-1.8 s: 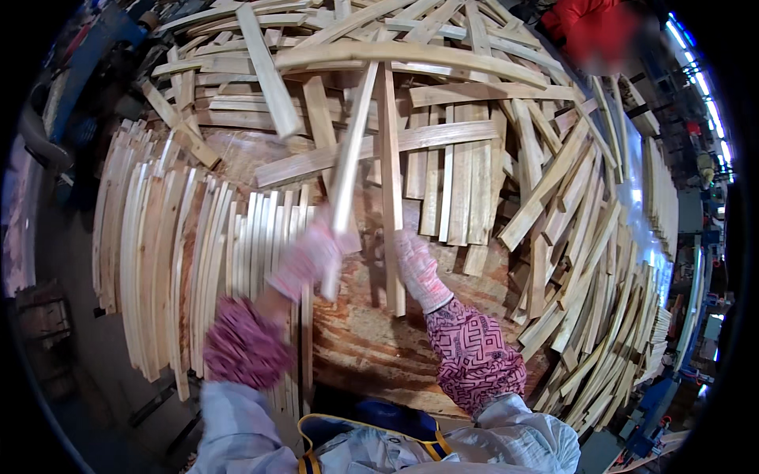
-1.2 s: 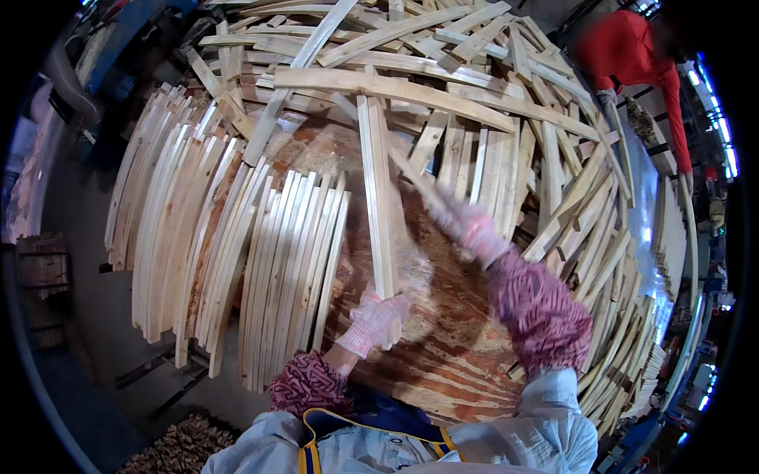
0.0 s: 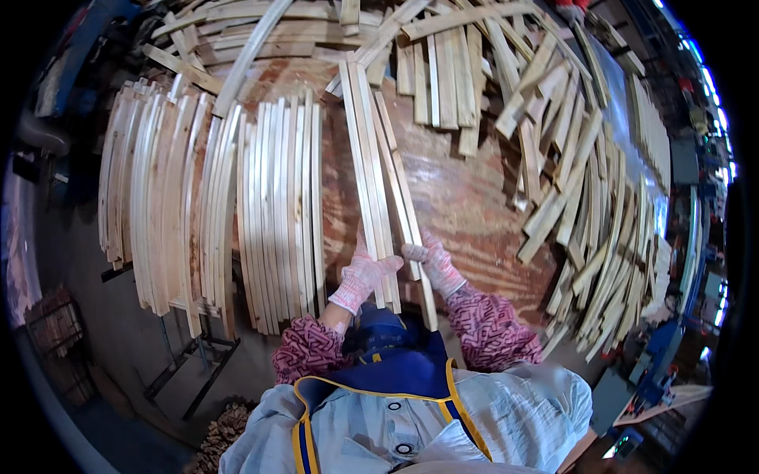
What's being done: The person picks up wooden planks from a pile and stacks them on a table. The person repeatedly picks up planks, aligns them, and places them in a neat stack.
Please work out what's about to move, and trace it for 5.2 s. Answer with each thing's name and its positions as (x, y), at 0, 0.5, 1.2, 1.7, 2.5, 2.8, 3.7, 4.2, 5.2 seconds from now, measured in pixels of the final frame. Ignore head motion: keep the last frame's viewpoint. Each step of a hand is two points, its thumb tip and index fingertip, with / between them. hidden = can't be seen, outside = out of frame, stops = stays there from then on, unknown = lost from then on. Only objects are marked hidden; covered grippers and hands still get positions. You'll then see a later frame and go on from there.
bundle of pale wooden slats: (372, 184) (378, 244) (407, 234) (400, 235) (399, 235) (395, 224) (404, 228) (394, 240) (415, 227)
small bunch of curved slats: hidden hidden hidden hidden hidden hidden (423, 235) (434, 255) (434, 265)
pale wooden slat: (377, 45) (377, 45) (377, 45) (378, 127) hidden hidden hidden hidden hidden
left hand: (399, 262)/(378, 228) (390, 325)/(363, 283) (401, 296)/(381, 260) (363, 202)/(351, 166) (359, 289)/(364, 280) (403, 273)/(377, 242) (372, 255)/(374, 235) (377, 312)/(364, 279) (404, 306)/(394, 277)
right hand: (404, 244)/(403, 227) (389, 315)/(401, 289) (403, 291)/(415, 283) (411, 285)/(417, 276) (406, 327)/(411, 314) (406, 320)/(413, 302) (393, 314)/(407, 291) (411, 331)/(411, 320) (416, 324)/(403, 316)

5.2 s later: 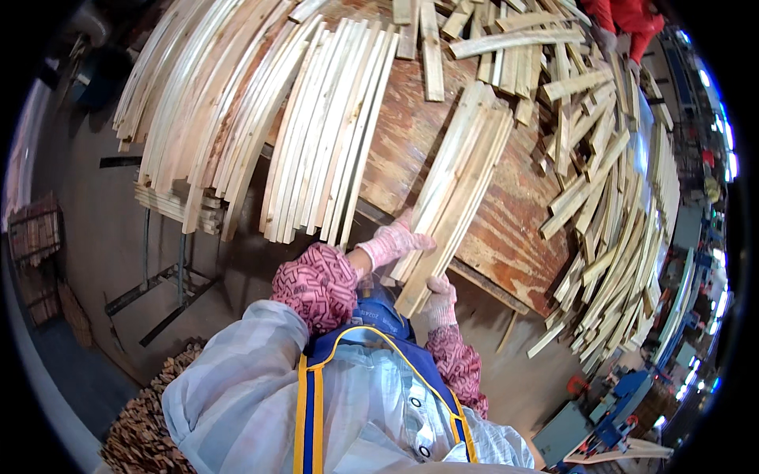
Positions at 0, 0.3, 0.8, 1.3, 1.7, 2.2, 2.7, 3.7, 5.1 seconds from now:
bundle of pale wooden slats: (448, 178) (380, 122) (349, 135) (349, 135) (349, 135) (349, 135) (349, 135) (349, 135) hidden
small bunch of curved slats: (465, 213) (465, 204) (415, 114) (222, 89) (222, 77) (214, 83) stops
wide whitish curved slat: outside outside outside outside outside outside (254, 117) (290, 83) hidden
bundle of light wooden slats: hidden hidden hidden hidden hidden hidden hidden outside (429, 54)
left hand: (431, 244)/(422, 216) (360, 225)/(337, 186) (373, 173)/(328, 121) (223, 124)/(203, 102) (220, 123)/(202, 96) (228, 106)/(206, 80) (244, 188)/(226, 183) (354, 89)/(335, 58) (445, 89)/(430, 82)
right hand: (434, 271)/(421, 260) (436, 272)/(429, 263) (361, 242)/(381, 217) (403, 137)/(419, 112) outside (385, 3)/(374, 8) (290, 101)/(287, 101) (427, 22)/(445, 13) (463, 35)/(484, 37)

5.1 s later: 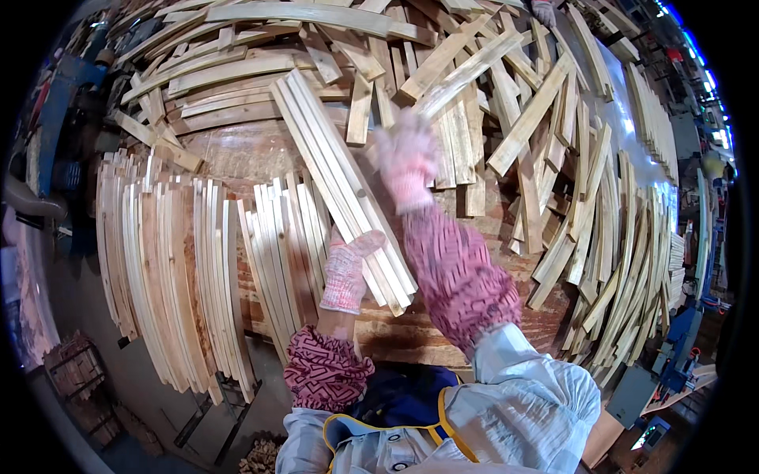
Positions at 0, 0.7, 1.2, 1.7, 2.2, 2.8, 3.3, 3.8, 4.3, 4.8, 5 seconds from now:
bundle of light wooden slats: (342, 190) (407, 297) (404, 279) (424, 302) (427, 300) (445, 331) (263, 341) (287, 309) (265, 315) (164, 303) (170, 295)
curved wooden slat: hidden hidden (376, 285) (396, 296) (399, 297) (421, 280) (403, 317) (344, 295) (348, 288) stops
left hand: (371, 235)/(357, 219) (425, 351)/(386, 317) (395, 348)/(376, 326) (414, 352)/(403, 334) (414, 354)/(388, 327) (457, 385)/(435, 349) (291, 371)/(266, 343) (307, 352)/(283, 322) (276, 359)/(248, 336) (172, 331)/(147, 307) (177, 329)/(147, 307)
right hand: (372, 134)/(400, 118) (428, 346)/(428, 332) (400, 330)/(438, 303) (446, 325)/(442, 307) (426, 376)/(443, 343) (441, 381)/(454, 354) (396, 405)/(421, 363) (326, 377)/(352, 340) (329, 363)/(347, 334) (341, 358)/(355, 327) (355, 290)/(364, 259)

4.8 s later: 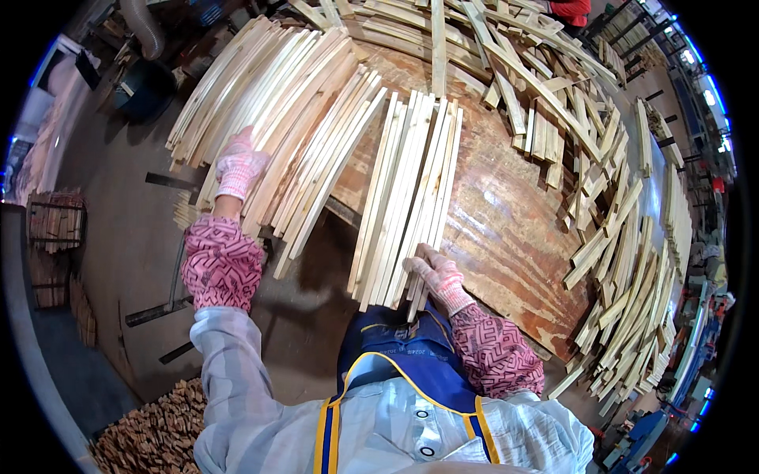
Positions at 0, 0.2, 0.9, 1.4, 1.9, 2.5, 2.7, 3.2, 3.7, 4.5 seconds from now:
bundle of light wooden slats: (279, 124) (291, 122) (304, 107) stops
long yellowish wooden slat: (438, 45) (438, 45) (466, 37) (515, 101) (665, 262) (672, 275) (672, 275) hidden hidden hidden
pinkish wooden slat: hidden hidden hidden hidden hidden (603, 166) (602, 180) (562, 179) (509, 146) (560, 160)
yellowish wooden slat: hidden hidden hidden hidden hidden (624, 160) (607, 189) (664, 302) hidden hidden
long pale curved slat: hidden hidden (543, 104) (543, 104) (543, 104) (543, 104) (543, 104) (543, 104) (535, 96) (555, 181)
left hand: (260, 157)/(246, 126) (262, 162)/(245, 128) (259, 170)/(237, 130) (272, 151)/(256, 106) (415, 179)/(421, 134) (487, 199)/(488, 161) (558, 211)/(553, 197) (538, 245)/(534, 237) (523, 213)/(513, 207) (563, 229)/(551, 215)
right hand: (413, 259)/(429, 243) (467, 188)/(474, 177) (452, 67)/(451, 71) (506, 174)/(503, 164) (633, 317)/(637, 325) (604, 158)/(613, 171) (593, 195)/(596, 195) (632, 336)/(649, 337) (579, 153)/(582, 144) (597, 196)/(606, 197)

